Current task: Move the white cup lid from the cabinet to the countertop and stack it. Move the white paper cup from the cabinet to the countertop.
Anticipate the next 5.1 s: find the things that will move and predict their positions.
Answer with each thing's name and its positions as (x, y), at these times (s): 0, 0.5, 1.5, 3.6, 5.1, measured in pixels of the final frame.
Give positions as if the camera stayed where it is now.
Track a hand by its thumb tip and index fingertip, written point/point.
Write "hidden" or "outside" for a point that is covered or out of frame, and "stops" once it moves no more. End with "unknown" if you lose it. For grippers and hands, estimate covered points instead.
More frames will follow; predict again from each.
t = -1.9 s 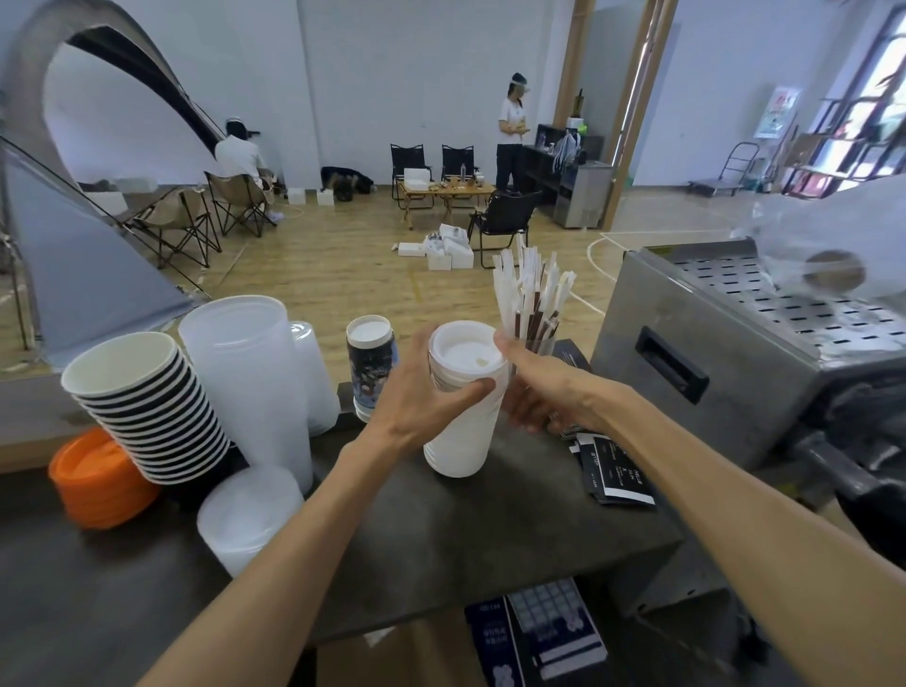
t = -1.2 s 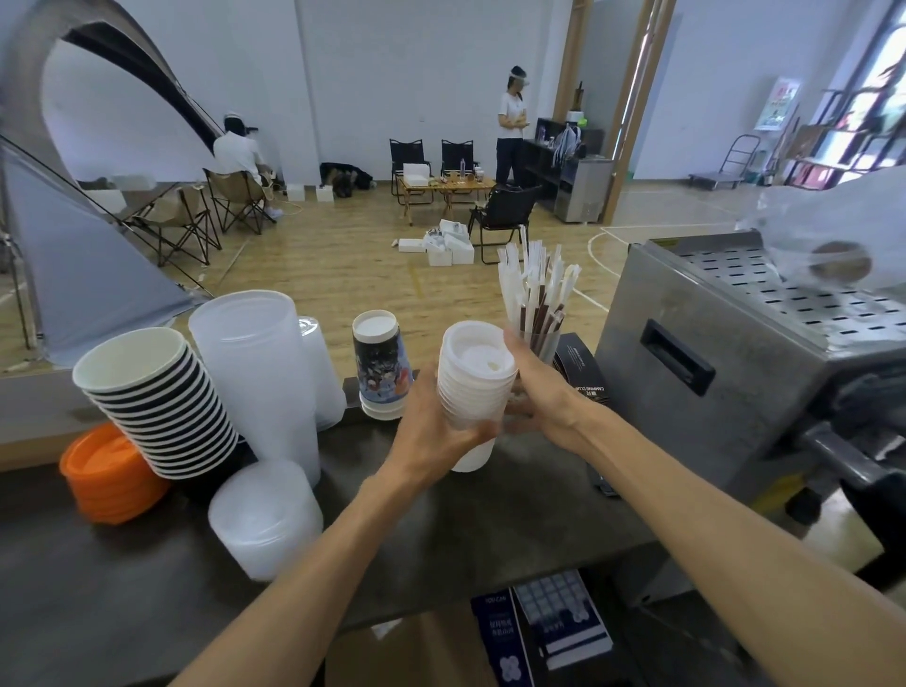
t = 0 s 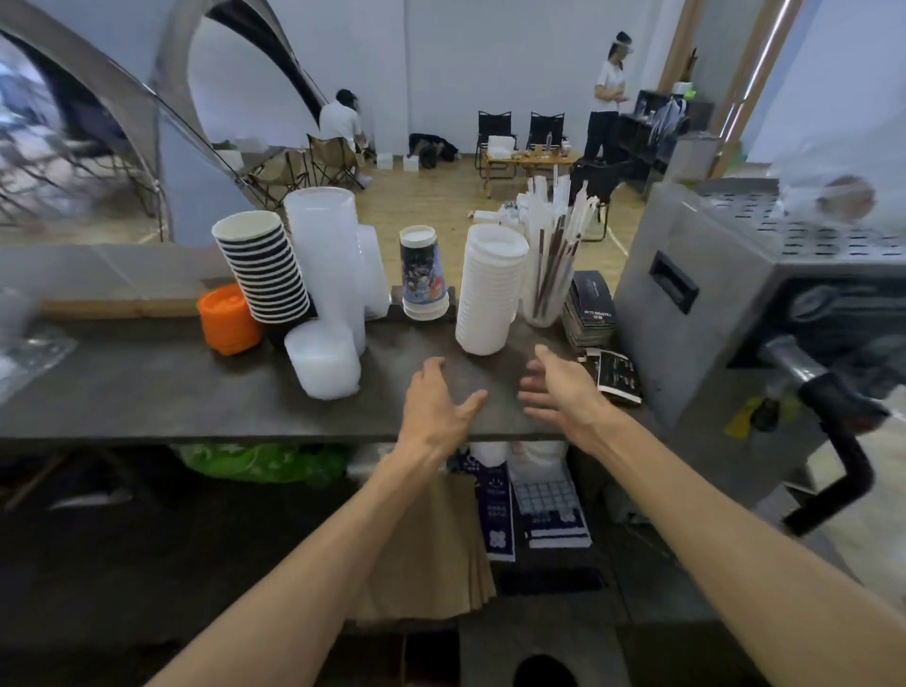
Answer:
tall stack of white printed paper cups: hidden hidden outside outside (400, 291)
left hand: (488, 393)/(443, 361) (380, 493)/(364, 470) outside outside (381, 363)/(389, 314)
right hand: (535, 351)/(522, 371) (391, 475)/(393, 463) outside outside (376, 381)/(425, 355)

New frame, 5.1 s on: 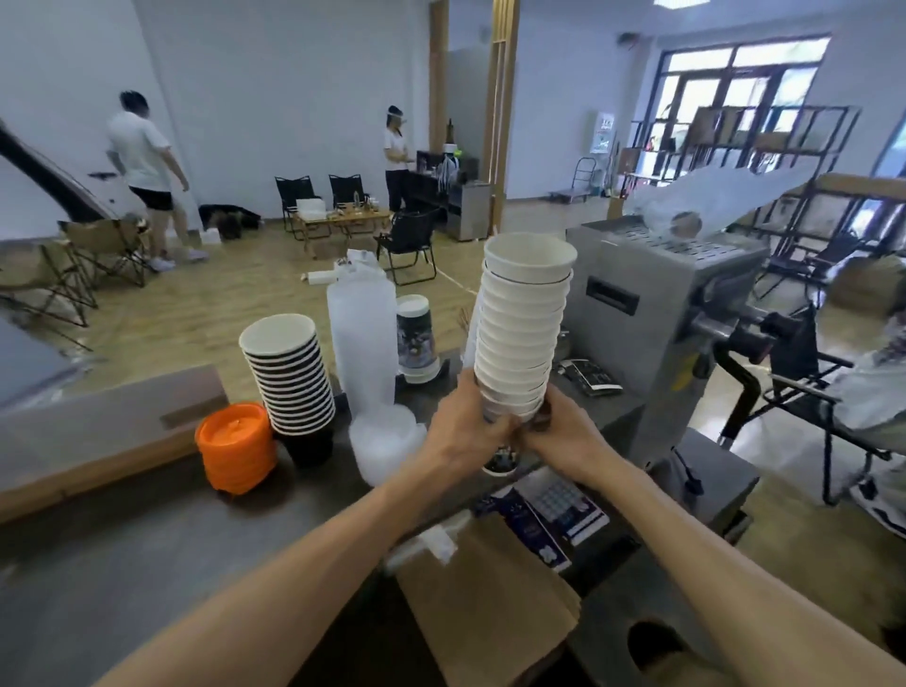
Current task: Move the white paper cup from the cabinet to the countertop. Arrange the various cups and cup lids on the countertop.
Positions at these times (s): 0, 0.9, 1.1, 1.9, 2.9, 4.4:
tall stack of white printed paper cups: (517, 347) (478, 318) stops
stack of black paper cups: (292, 385) (292, 385) (292, 385) (292, 385) (293, 378) (200, 328)
left hand: (520, 412)/(490, 372) (489, 375)/(461, 344) (485, 382)/(454, 344) (455, 414)/(457, 400) (302, 385)/(267, 339) (196, 355)/(126, 273)
right hand: (503, 432)/(515, 399) (470, 398)/(485, 355) (471, 398)/(487, 351) (448, 422)/(452, 420) (271, 447)/(330, 411) (188, 343)/(235, 303)

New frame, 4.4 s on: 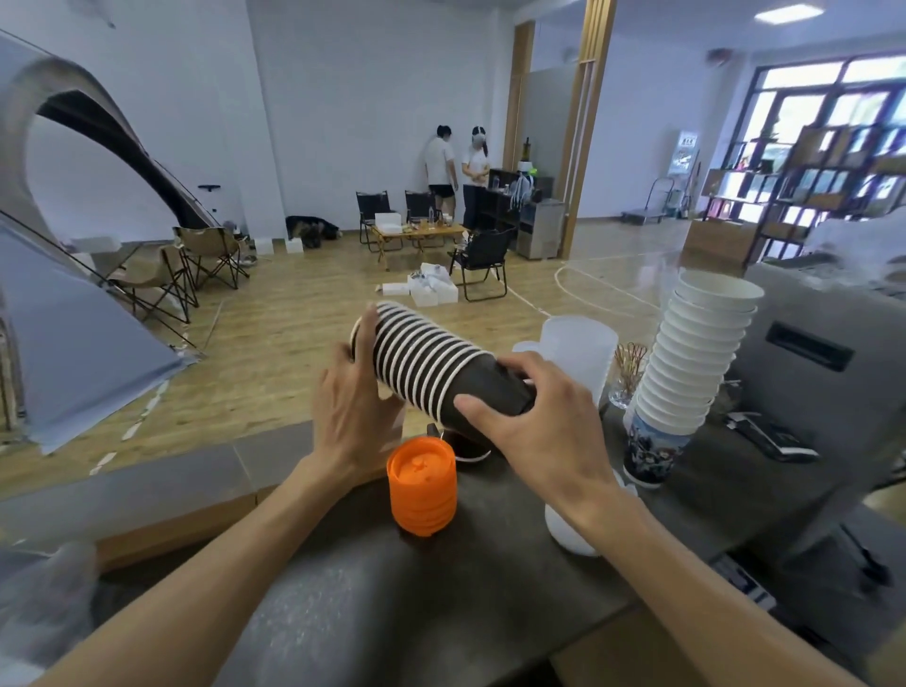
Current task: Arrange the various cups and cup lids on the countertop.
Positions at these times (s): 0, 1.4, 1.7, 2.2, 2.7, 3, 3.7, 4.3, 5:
stack of black paper cups: (439, 371) (470, 391) (472, 385) (478, 381) stops
stack of translucent plastic cups: (576, 361) (576, 361) (576, 361) (576, 361) (564, 392) (563, 391) (555, 334) (579, 253) (547, 312)
left hand: (409, 392)/(366, 309) (486, 426)/(460, 413) (488, 427)/(456, 407) (533, 450)/(537, 425) (565, 471)/(532, 427) (567, 467)/(544, 435) (557, 403)/(526, 348) (632, 237)/(587, 162) (582, 253)/(552, 219)
right hand: (461, 395)/(493, 352) (455, 305)/(464, 325) (456, 316)/(467, 310) (532, 361)/(523, 331) (555, 379)/(534, 347) (563, 379)/(537, 349) (612, 319)/(579, 246) (557, 333)/(569, 272) (526, 367)/(544, 360)

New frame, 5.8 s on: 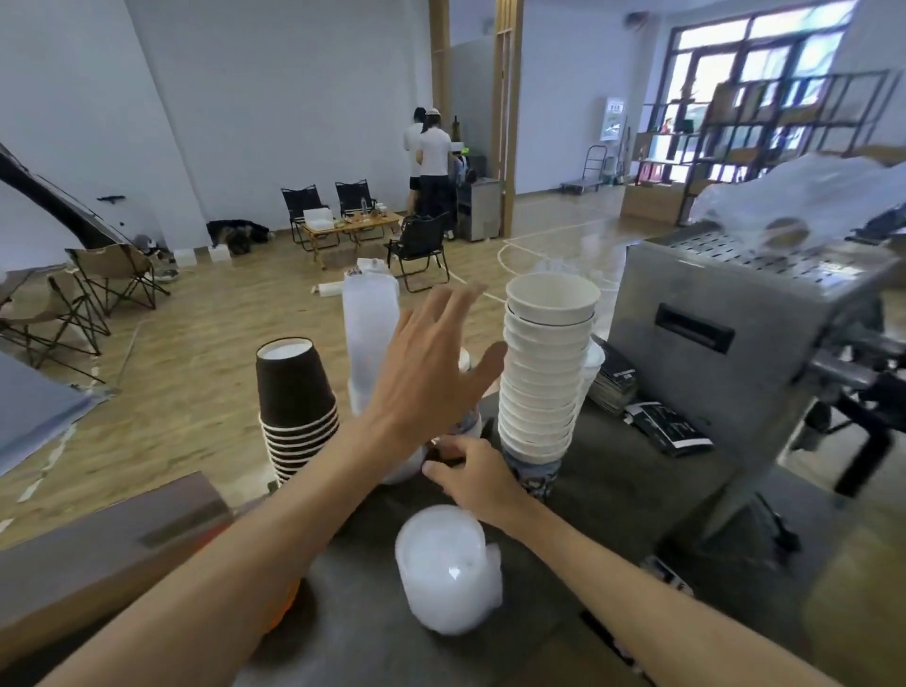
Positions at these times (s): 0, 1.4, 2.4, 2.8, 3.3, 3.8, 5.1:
stack of white cup lids: (589, 368) (589, 368) (589, 368) (589, 368) (589, 368) (589, 368) (541, 391)
tall stack of white printed paper cups: (542, 385) (564, 380) (536, 246) (480, 246) (449, 296) (453, 316) (453, 323)
left hand: (505, 342)/(483, 284) (488, 294)/(458, 309) (476, 338)/(507, 334) (452, 341)/(493, 351) (467, 387)/(483, 393) (475, 393)/(489, 405) (535, 444)/(508, 399)
right hand: (427, 461)/(431, 451) (634, 467)/(648, 404) (607, 151)/(627, 85) (493, 166)/(499, 112) (423, 221)/(429, 180) (427, 247)/(438, 196) (566, 382)/(533, 397)

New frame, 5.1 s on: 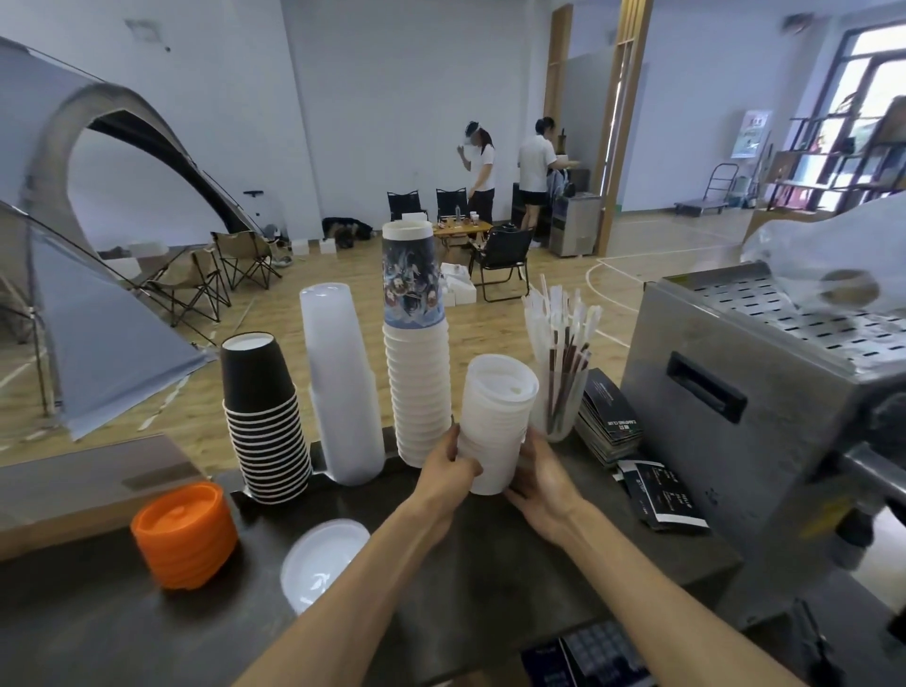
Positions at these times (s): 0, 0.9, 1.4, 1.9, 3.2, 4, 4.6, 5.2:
stack of clear plastic lids: (324, 567) (341, 579) (404, 493) stops
stack of orange lids: (185, 534) (185, 534) (185, 534) (185, 534) (193, 541) (178, 593) (170, 607) (198, 543)
left hand: (475, 477)/(466, 426) (293, 587)/(304, 588) (366, 491)/(384, 500) (299, 545)/(297, 518) (145, 544)/(180, 536) (135, 645)/(170, 546) (125, 660)/(165, 554) (201, 560)/(181, 489)
right hand: (525, 420)/(492, 428) (370, 563)/(371, 561) (421, 480)/(419, 487) (414, 508)/(407, 507) (128, 589)/(202, 500) (133, 650)/(164, 541) (129, 663)/(155, 555) (154, 604)/(216, 513)

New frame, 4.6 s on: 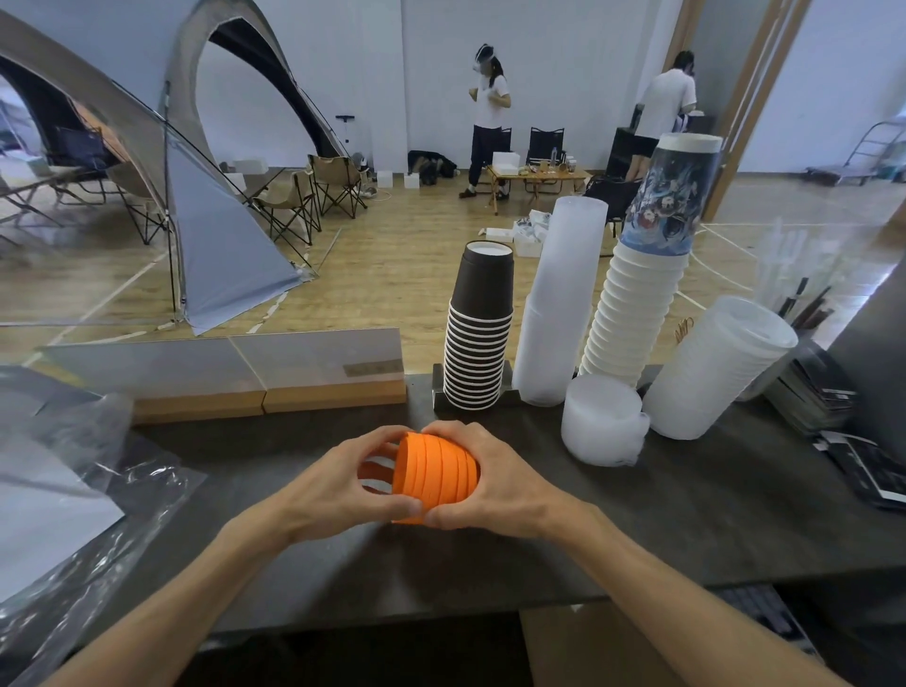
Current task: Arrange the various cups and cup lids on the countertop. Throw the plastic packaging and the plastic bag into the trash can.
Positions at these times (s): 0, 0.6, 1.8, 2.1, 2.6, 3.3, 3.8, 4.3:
stack of orange lids: (433, 476) (433, 428) (426, 418) stops
clear plastic bag with white label: (64, 521) (64, 521) (64, 521) (64, 521) (64, 521) (139, 520) (165, 551) (545, 672)
left hand: (425, 509)/(417, 431) (455, 442)/(414, 379) (398, 480)/(374, 427) (298, 579)/(289, 534) outside outside outside outside
right hand: (421, 513)/(423, 429) (415, 471)/(444, 406) (432, 486)/(454, 447) (338, 560)/(358, 505) outside outside outside outside

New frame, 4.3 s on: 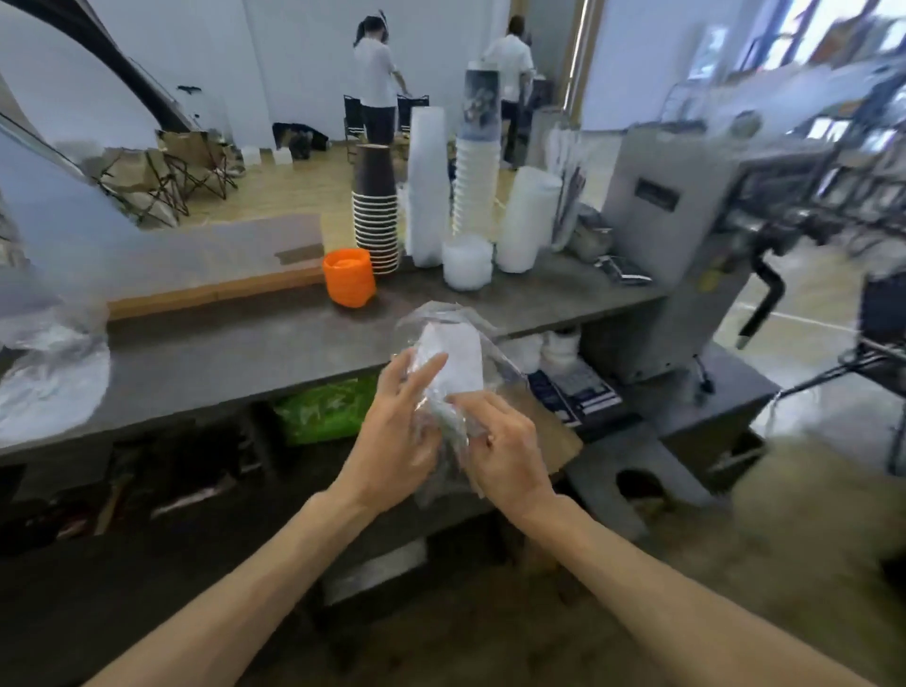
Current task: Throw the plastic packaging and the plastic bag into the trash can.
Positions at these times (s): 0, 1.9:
clear plastic bag with white label: (453, 385) (736, 587)
left hand: (435, 425)/(446, 356) (733, 568)/(736, 551)
right hand: (451, 420)/(445, 397) (757, 654)/(737, 640)

